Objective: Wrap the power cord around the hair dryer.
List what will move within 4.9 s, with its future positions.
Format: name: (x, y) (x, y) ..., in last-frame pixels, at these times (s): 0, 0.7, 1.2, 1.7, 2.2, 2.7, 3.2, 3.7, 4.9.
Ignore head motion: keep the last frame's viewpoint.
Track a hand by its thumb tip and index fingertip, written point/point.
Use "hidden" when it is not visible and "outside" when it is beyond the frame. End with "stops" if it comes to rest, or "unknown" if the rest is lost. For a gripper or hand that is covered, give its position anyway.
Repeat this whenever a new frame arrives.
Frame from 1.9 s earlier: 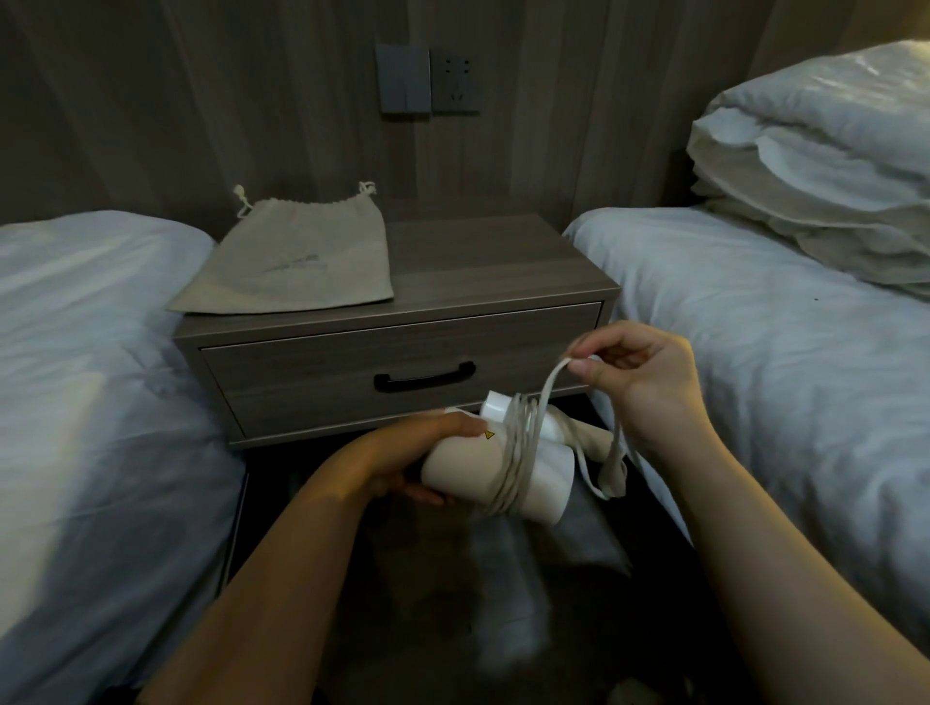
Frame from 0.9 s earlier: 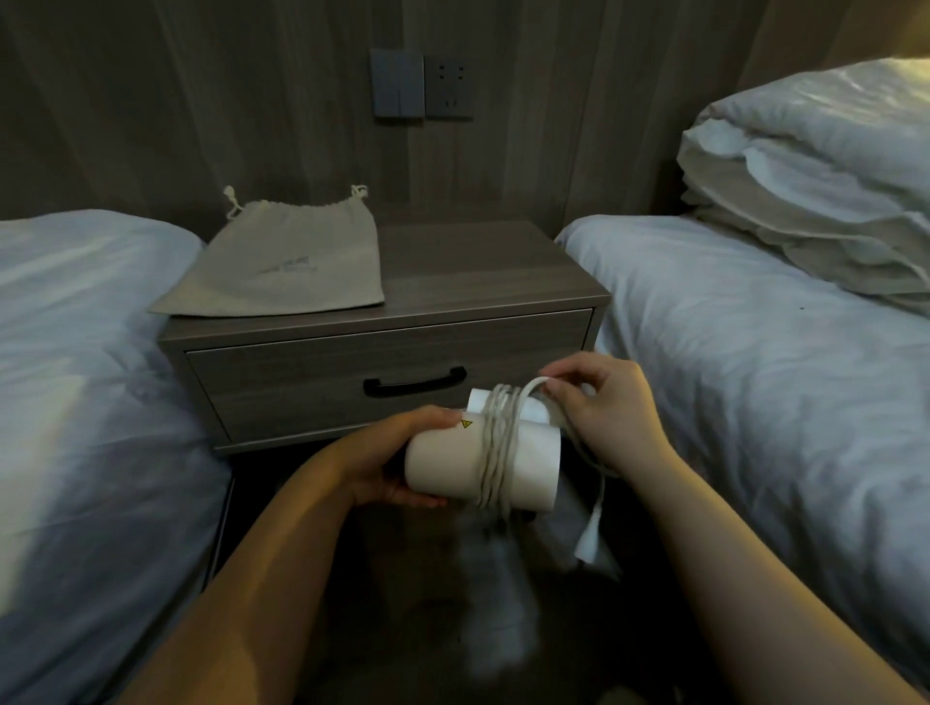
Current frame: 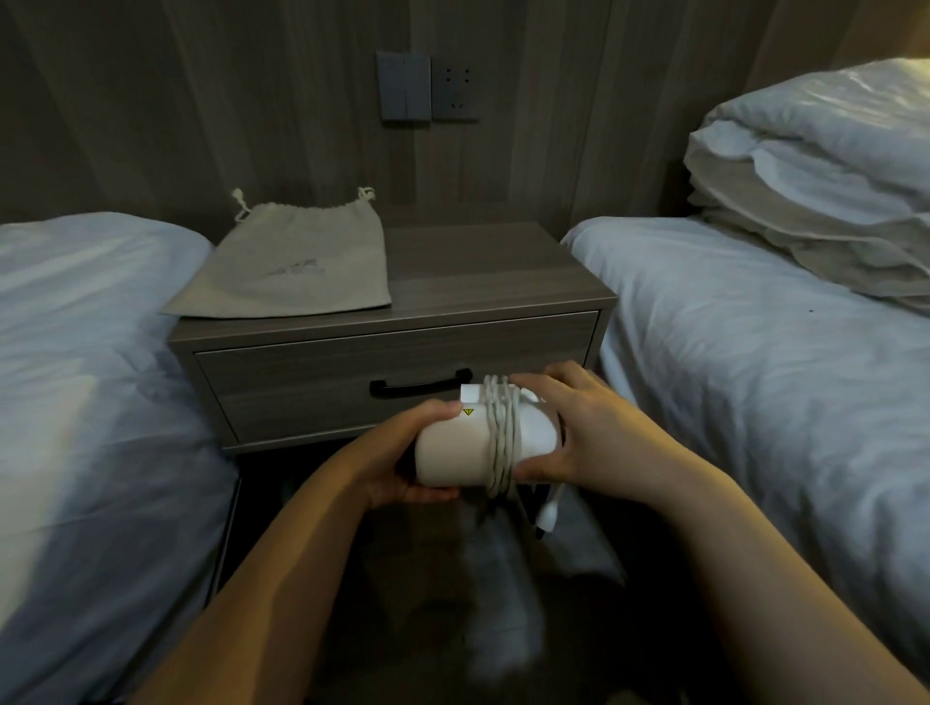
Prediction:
white hair dryer with cord: (491, 438) (500, 455) (500, 418) (496, 396) (515, 401) (445, 348) (455, 346) (495, 403) (510, 438)
left hand: (464, 409)/(469, 421) (476, 423)/(481, 429) (460, 397)/(482, 424) (451, 381)/(499, 420) (467, 391)/(503, 417) (394, 344)/(452, 362) (426, 353)/(415, 350) (479, 398)/(457, 380) (477, 387)/(467, 356)
right hand: (509, 476)/(502, 368) (521, 498)/(509, 413) (583, 351)/(566, 317) (555, 382)/(546, 372) (568, 374)/(564, 376) (542, 390)/(537, 401) (537, 416)/(514, 404) (526, 419)/(531, 420) (543, 402)/(537, 386)

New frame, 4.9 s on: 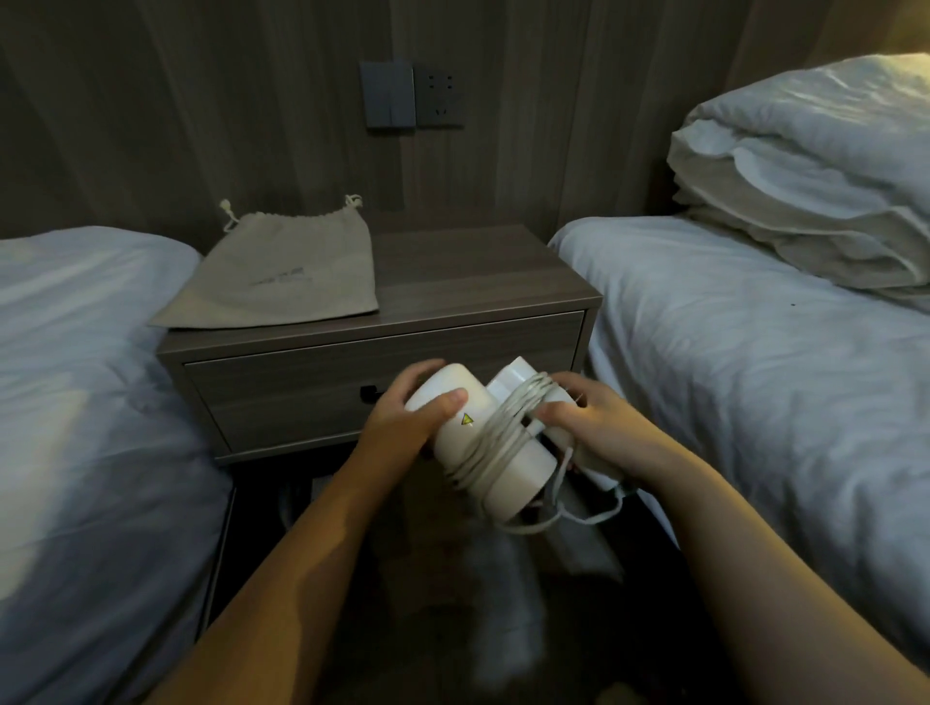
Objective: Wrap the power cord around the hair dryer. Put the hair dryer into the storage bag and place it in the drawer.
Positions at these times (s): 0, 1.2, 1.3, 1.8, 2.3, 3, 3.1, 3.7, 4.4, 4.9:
white hair dryer with cord: (497, 439) (454, 219) (458, 219) (459, 221) (496, 201) (478, 219) (479, 224) (440, 280) (443, 291) (440, 279)
beige drawstring bag: (279, 272) (279, 272) (279, 272) (283, 270) (332, 204) (328, 240) (355, 243) (377, 196) (398, 179) (397, 213)
left hand: (463, 389)/(453, 359) (360, 242)/(351, 237) (365, 236)/(347, 230) (354, 231)/(352, 237) (347, 193)/(356, 183) (364, 299)/(374, 291) (367, 308)/(383, 298) (380, 221)/(379, 231) (438, 215)/(434, 224) (374, 280)/(365, 273)
right hand: (528, 402)/(523, 386) (486, 206)/(468, 235) (492, 210)/(470, 235) (496, 216)/(468, 234) (526, 205)/(499, 216) (517, 215)/(487, 232) (519, 222)/(490, 238) (477, 249)/(474, 296) (461, 251)/(470, 292) (477, 248)/(466, 279)

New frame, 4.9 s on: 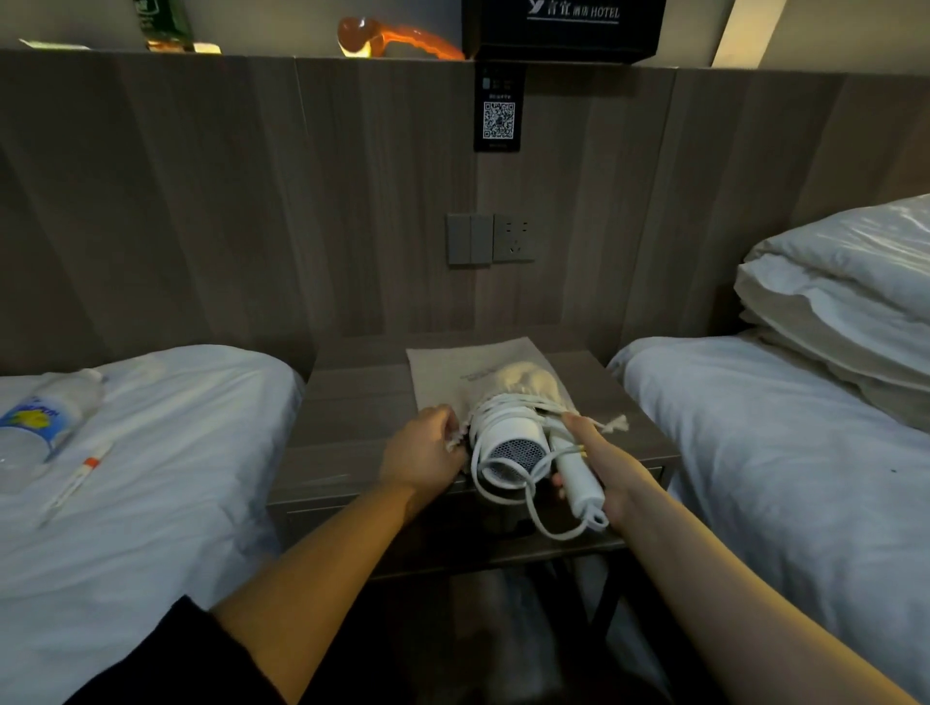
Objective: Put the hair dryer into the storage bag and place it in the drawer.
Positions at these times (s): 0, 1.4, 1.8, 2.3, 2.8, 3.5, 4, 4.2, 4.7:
beige drawstring bag: (487, 381) (472, 375) (460, 364) (509, 375) (492, 377) (475, 359) (498, 368) (496, 374) (496, 381)
left hand: (462, 442)/(455, 438) (510, 405)/(512, 395) (532, 368)/(532, 371) (492, 409)/(485, 391) (460, 429)/(467, 429) (517, 383)/(513, 387) (506, 408)/(505, 401) (495, 449)/(481, 399) (472, 449)/(462, 445)
right hand: (560, 416)/(548, 444) (551, 412)/(534, 428) (543, 417)/(537, 437) (551, 410)/(547, 437) (557, 393)/(560, 423) (538, 402)/(544, 426) (538, 408)/(546, 424) (555, 417)/(563, 441) (526, 486)/(516, 476)

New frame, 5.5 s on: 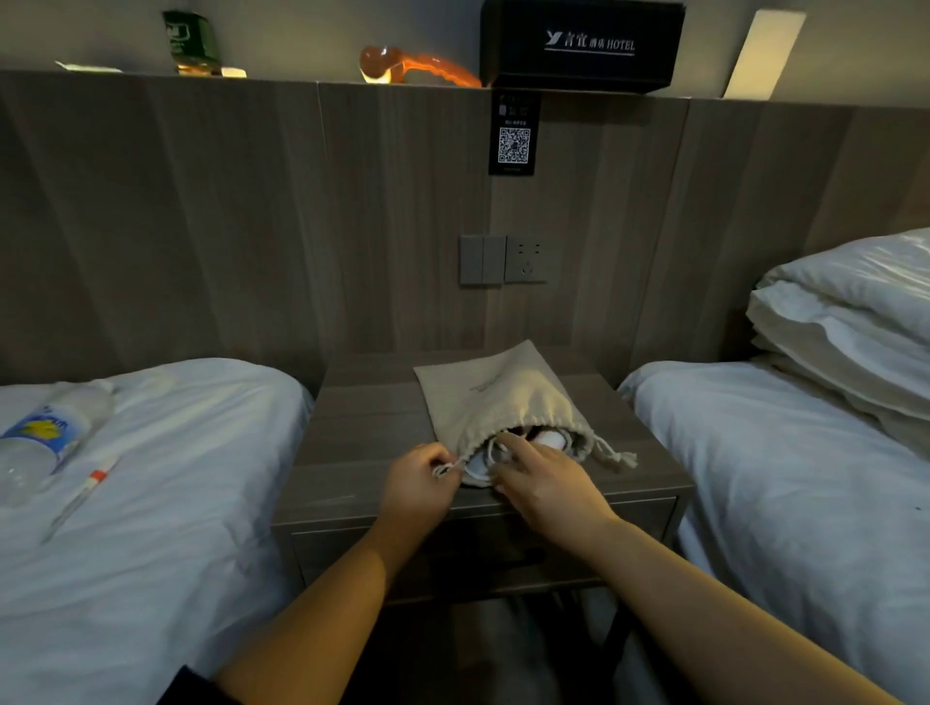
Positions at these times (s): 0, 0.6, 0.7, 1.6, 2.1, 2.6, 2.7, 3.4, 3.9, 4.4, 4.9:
white hair dryer with cord: (523, 442) (515, 427) (513, 391) hidden hidden hidden hidden hidden hidden hidden hidden
beige drawstring bag: (501, 401) (509, 400) (513, 396) (523, 353) (510, 381) (510, 392) (509, 391) (523, 360) (496, 412) (499, 415) (506, 423)
left hand: (462, 463)/(456, 471) (447, 404)/(441, 423) (443, 363)/(439, 383) (395, 233)/(404, 242) (414, 235)/(429, 240) (477, 292)/(475, 292) (485, 303)/(469, 317) (432, 225)/(444, 251) (452, 280)/(465, 286) (428, 321)/(434, 322) (460, 356)/(470, 378)
right hand: (509, 491)/(510, 482) (591, 407)/(601, 436) (596, 367)/(603, 403) (697, 199)/(682, 215) (567, 239)/(569, 211) (513, 313)/(536, 304) (515, 304)/(541, 299) (643, 224)/(650, 237) (572, 275)/(566, 302) (521, 315)/(515, 339) (506, 328)/(516, 276)

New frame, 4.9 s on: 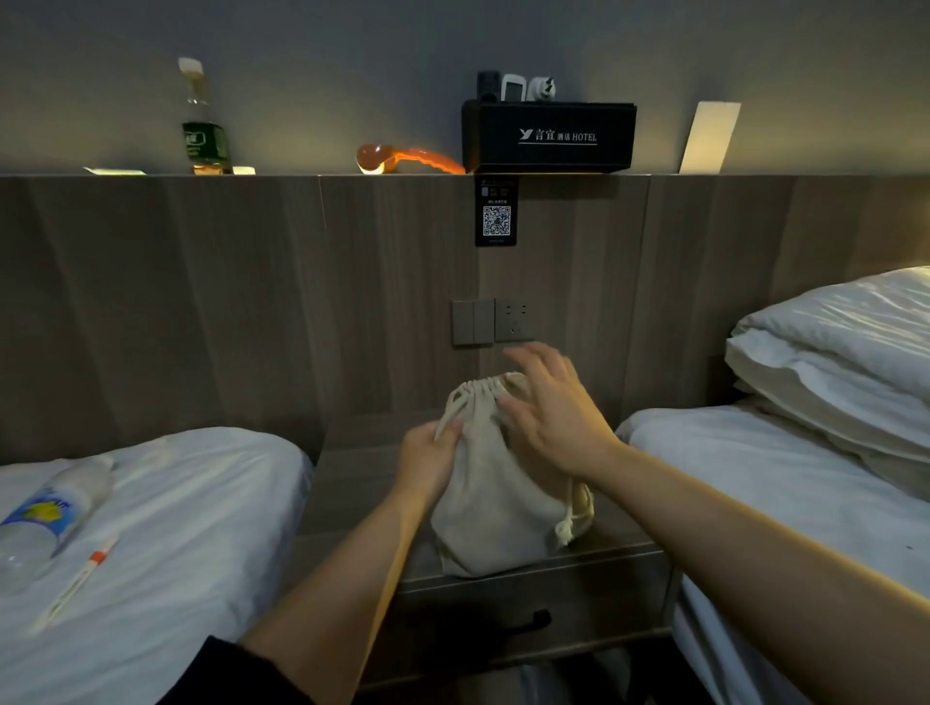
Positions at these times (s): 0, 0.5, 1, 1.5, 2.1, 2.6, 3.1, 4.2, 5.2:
beige drawstring bag: (504, 484) (493, 508) (533, 524) (630, 615) (657, 603) (639, 637) (597, 679) (534, 658) hidden
wooden drawer with black handle: (491, 616) (491, 616) (491, 616) (481, 654) outside outside outside outside (501, 621)
left hand: (457, 420)/(467, 440) (447, 453)/(465, 447) (473, 457)/(488, 477) (502, 589)/(517, 607) (495, 600)/(494, 607) (483, 575)/(529, 646) (541, 609)/(551, 671) outside (488, 605)/(468, 546)
right hand: (498, 395)/(506, 346) (519, 533)/(488, 435) (538, 530)/(541, 467) (651, 576)/(657, 571) (690, 558)/(668, 547) (645, 570)/(627, 583) (616, 623)/(613, 649) outside (544, 595)/(552, 548)

